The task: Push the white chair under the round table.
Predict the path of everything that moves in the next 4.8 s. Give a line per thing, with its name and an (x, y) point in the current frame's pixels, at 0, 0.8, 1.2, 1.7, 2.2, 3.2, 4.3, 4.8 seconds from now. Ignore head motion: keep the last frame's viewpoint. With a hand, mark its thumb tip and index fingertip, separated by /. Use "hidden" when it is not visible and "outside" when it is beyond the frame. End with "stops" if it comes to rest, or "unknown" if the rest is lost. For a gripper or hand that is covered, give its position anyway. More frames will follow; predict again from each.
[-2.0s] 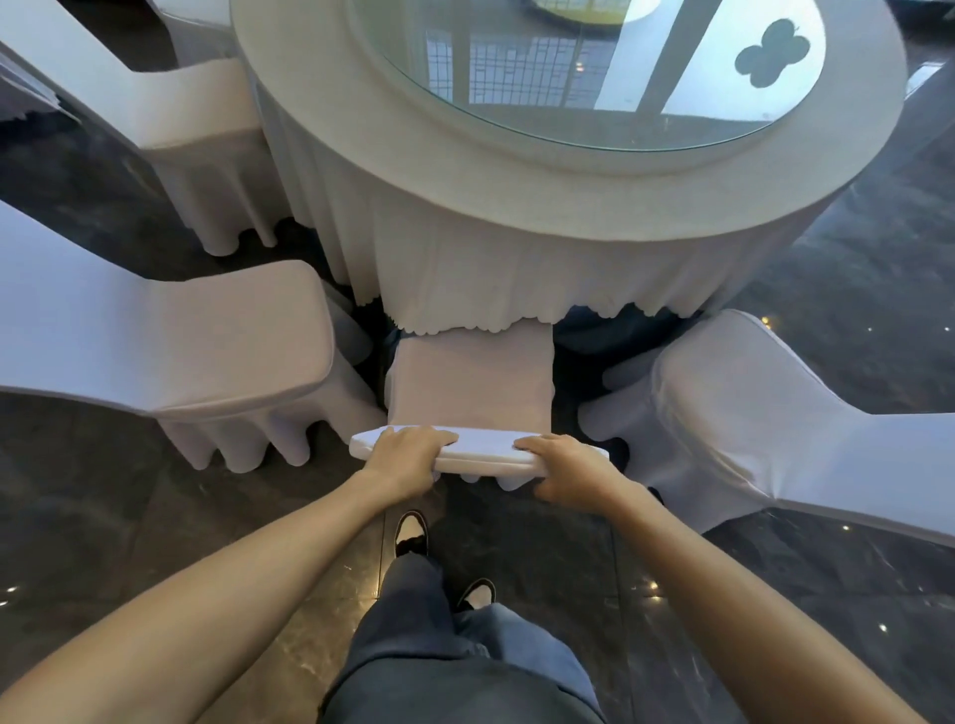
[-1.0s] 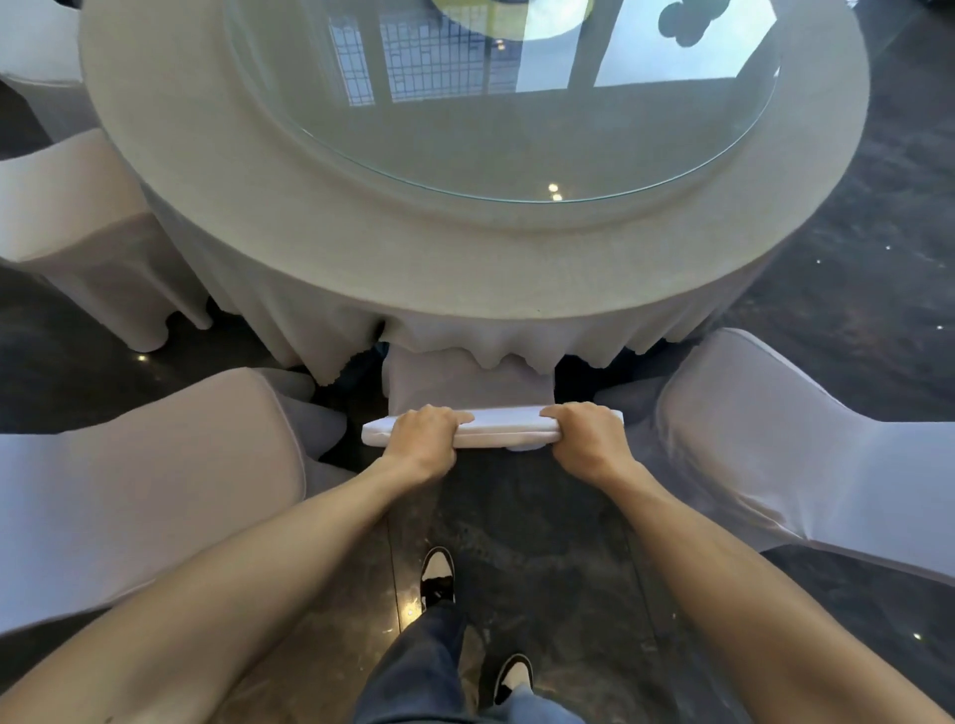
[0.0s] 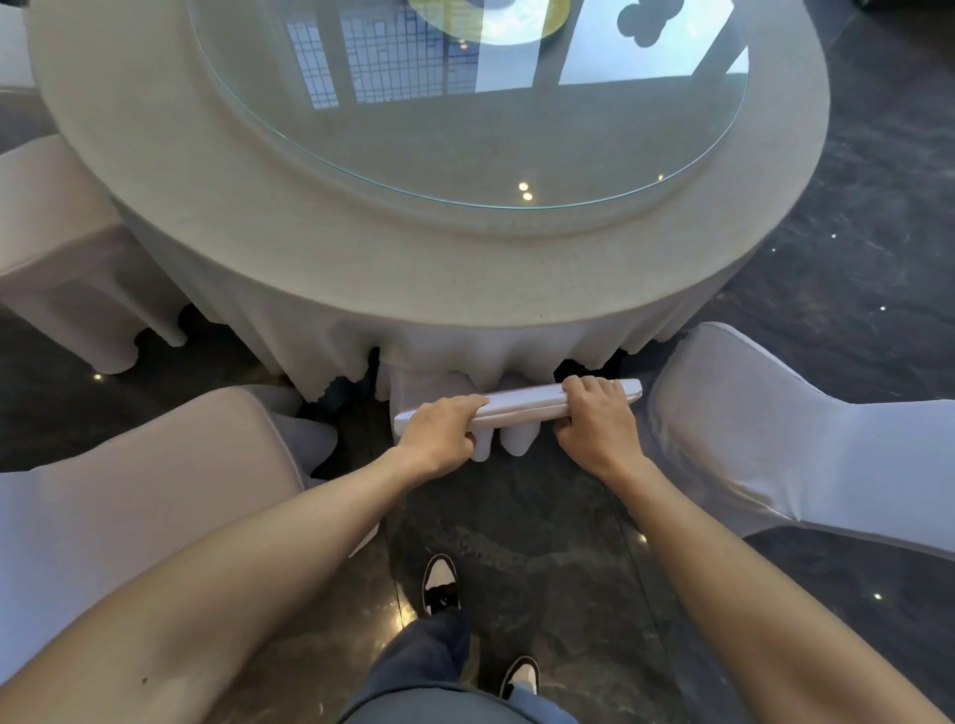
white covered chair: (127, 500) (127, 500) (127, 500) (127, 500) (160, 514) (230, 469) (278, 392) (277, 386)
left hand: (464, 435)/(484, 398) (53, 669)/(99, 586) outside outside outside outside (10, 466)/(50, 454) (8, 466)/(71, 442)
right hand: (566, 425)/(564, 405) (198, 664)/(237, 599) outside outside outside outside (237, 464)/(233, 456) (254, 451)/(250, 435)

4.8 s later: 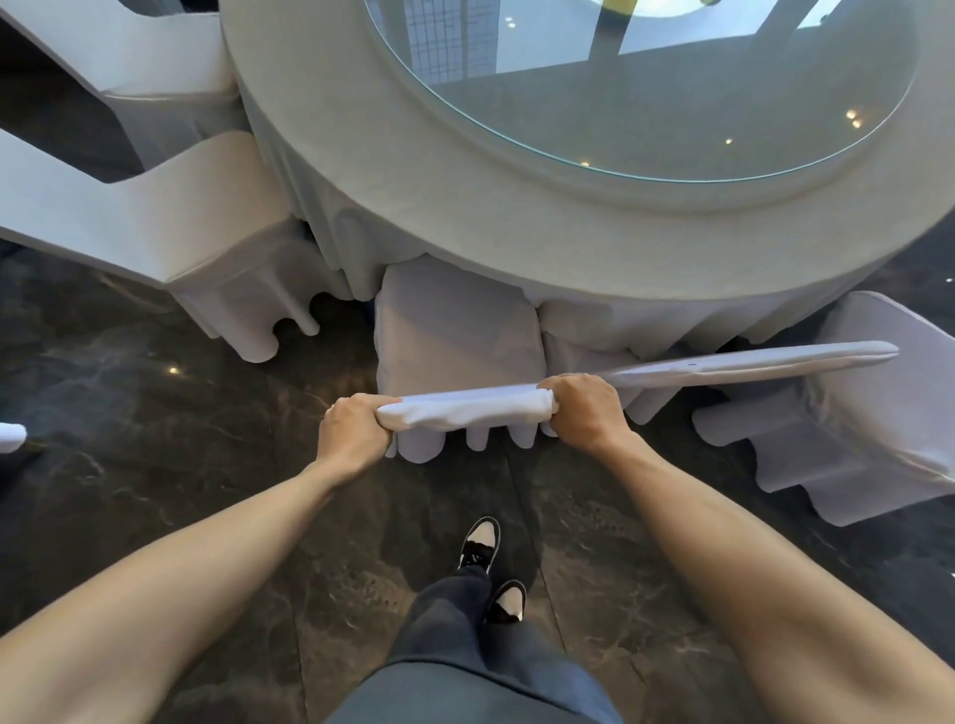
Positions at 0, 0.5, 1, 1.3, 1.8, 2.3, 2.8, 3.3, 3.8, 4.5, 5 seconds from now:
white covered chair: (865, 418) (865, 418) (865, 418) (865, 418) (865, 418) (865, 418) (865, 418) (933, 408) (898, 408) (803, 341) (786, 327)
left hand: (382, 433)/(410, 413) (382, 430)/(404, 420) (521, 419)/(523, 409) (613, 407)/(608, 394) outside outside outside outside outside outside outside
right hand: (555, 419)/(542, 405) (559, 416)/(540, 401) (618, 412)/(607, 391) (726, 424)/(714, 400) outside outside outside outside outside outside outside

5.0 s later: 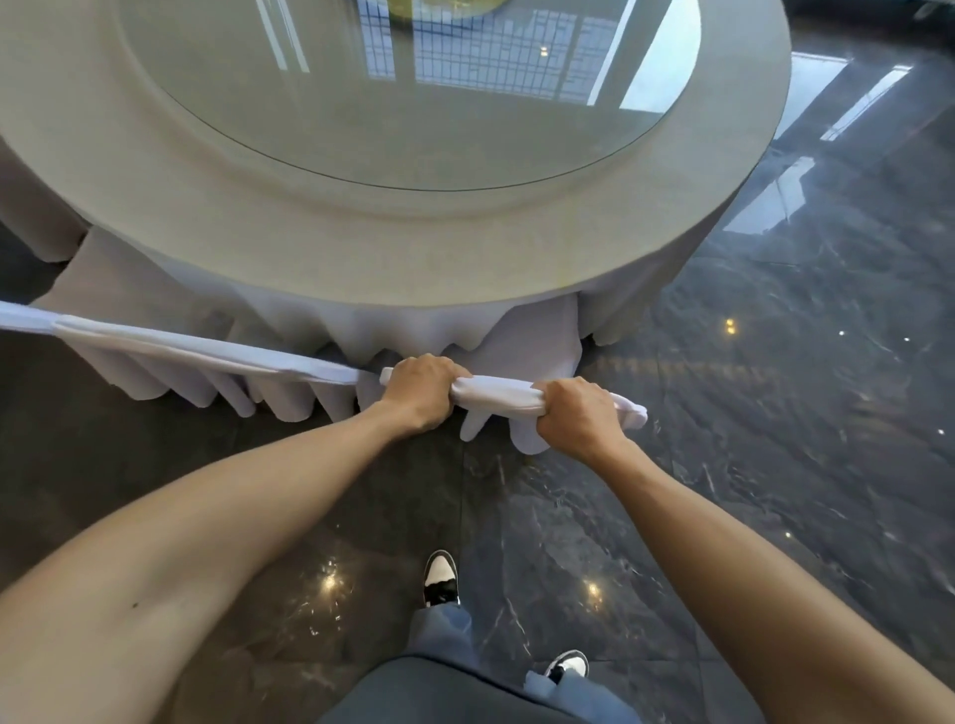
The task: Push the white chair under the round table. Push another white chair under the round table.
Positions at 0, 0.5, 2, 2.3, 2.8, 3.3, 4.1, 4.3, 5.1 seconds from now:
left hand: (437, 401)/(475, 389) (497, 417)/(480, 404) (921, 76)/(885, 59) (916, 14)/(879, 6) outside outside outside outside outside
right hand: (556, 417)/(540, 408) (563, 425)/(542, 385) (942, 90)/(951, 64) (939, 29)/(945, 8) outside outside outside outside outside

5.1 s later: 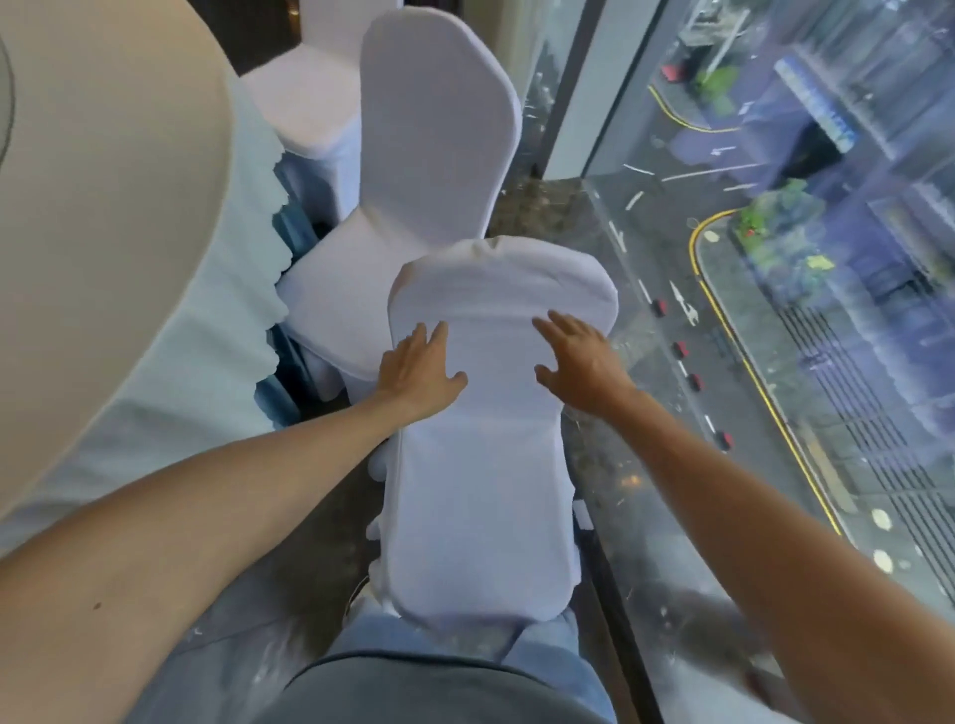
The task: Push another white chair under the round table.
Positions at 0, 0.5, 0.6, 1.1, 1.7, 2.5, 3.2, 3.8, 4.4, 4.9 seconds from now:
white covered chair: (485, 425) (481, 427) (478, 427) (487, 441) (486, 476) (386, 595) (383, 552) (303, 481) (233, 466) (228, 476)
left hand: (464, 371)/(441, 325) (534, 278)/(465, 268) (533, 268)/(468, 293) (578, 249)/(517, 281) (590, 318)/(534, 323) (555, 601)/(495, 566) (568, 602)/(513, 550) (406, 529)/(385, 477) (277, 498)/(267, 456) (319, 369)/(295, 356)
right hand: (542, 371)/(541, 321) (566, 296)/(575, 266) (562, 293)/(579, 275) (577, 300)/(608, 296) (584, 379)/(595, 378) (553, 504)/(499, 488) (556, 498)/(542, 499) (423, 422)/(411, 429) (298, 390)/(284, 403) (357, 338)/(303, 321)

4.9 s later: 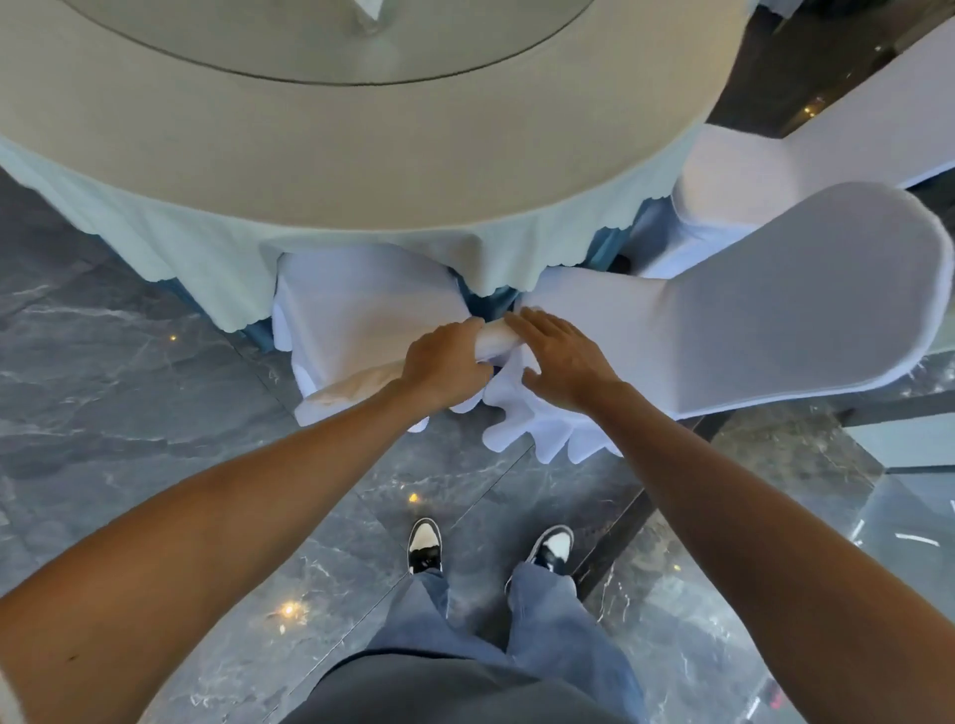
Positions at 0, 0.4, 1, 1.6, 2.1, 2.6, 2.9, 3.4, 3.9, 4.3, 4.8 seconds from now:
white covered chair: (671, 343) (671, 343) (671, 343) (677, 331) (669, 316) (698, 316) (659, 284) (618, 265) (562, 284) (567, 279) (584, 270)
left hand: (490, 361)/(489, 335) (695, 324)/(673, 289) outside/(883, 284) (920, 336)/(880, 280) (876, 319)/(848, 265) (878, 339)/(872, 287) (789, 289)/(797, 261) (678, 239)/(682, 218) (644, 239)/(649, 226) (646, 241)/(656, 224) (666, 234)/(665, 222)
right hand: (538, 370)/(523, 319) (731, 336)/(726, 283) (940, 274)/(916, 230) (916, 272)/(904, 261) (906, 250)/(899, 251) (938, 284)/(925, 279) (851, 261)/(837, 253) (745, 220)/(741, 212) (690, 207)/(667, 207) (694, 207)/(675, 203) (710, 206)/(696, 197)

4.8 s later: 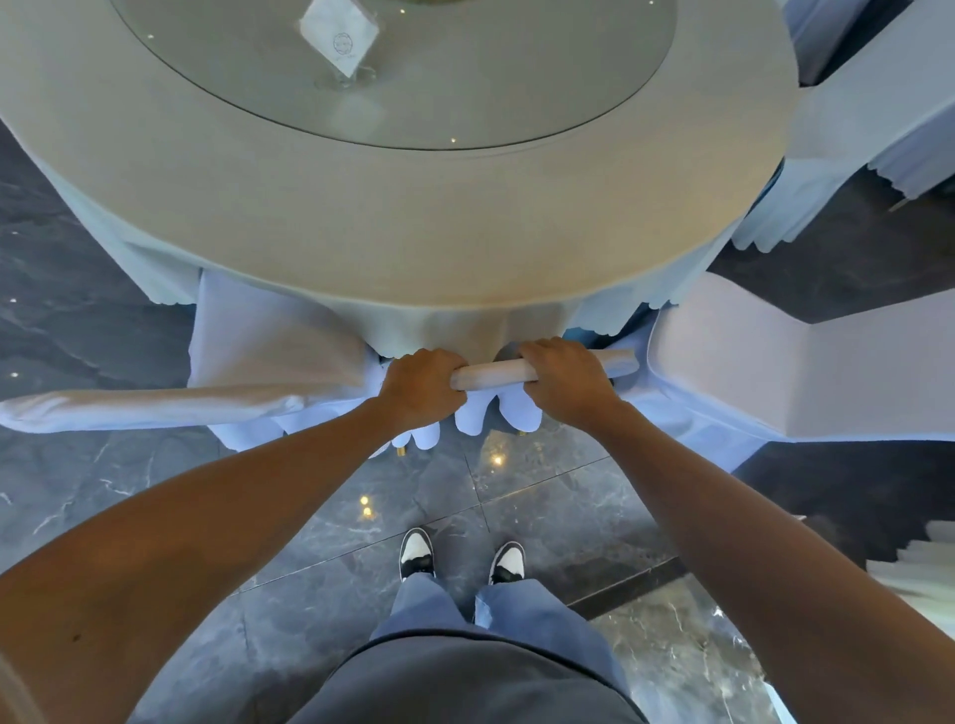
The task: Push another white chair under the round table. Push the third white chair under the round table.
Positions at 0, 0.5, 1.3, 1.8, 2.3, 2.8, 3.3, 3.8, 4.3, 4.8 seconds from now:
white covered chair: (791, 373) (791, 373) (791, 373) (791, 373) (813, 369) (806, 360) (746, 314) (717, 300) (735, 311) (779, 298)
left hand: (458, 392)/(475, 377) (664, 373)/(662, 341) outside/(948, 335) outside outside outside (927, 330)/(936, 307) (802, 303)/(809, 287) (785, 311)/(792, 296) (830, 320)/(822, 312)
right hand: (540, 379)/(531, 363) (702, 381)/(688, 354) outside outside outside outside (952, 302)/(930, 296) (850, 299)/(833, 293) (832, 303)/(819, 299) (869, 303)/(835, 297)

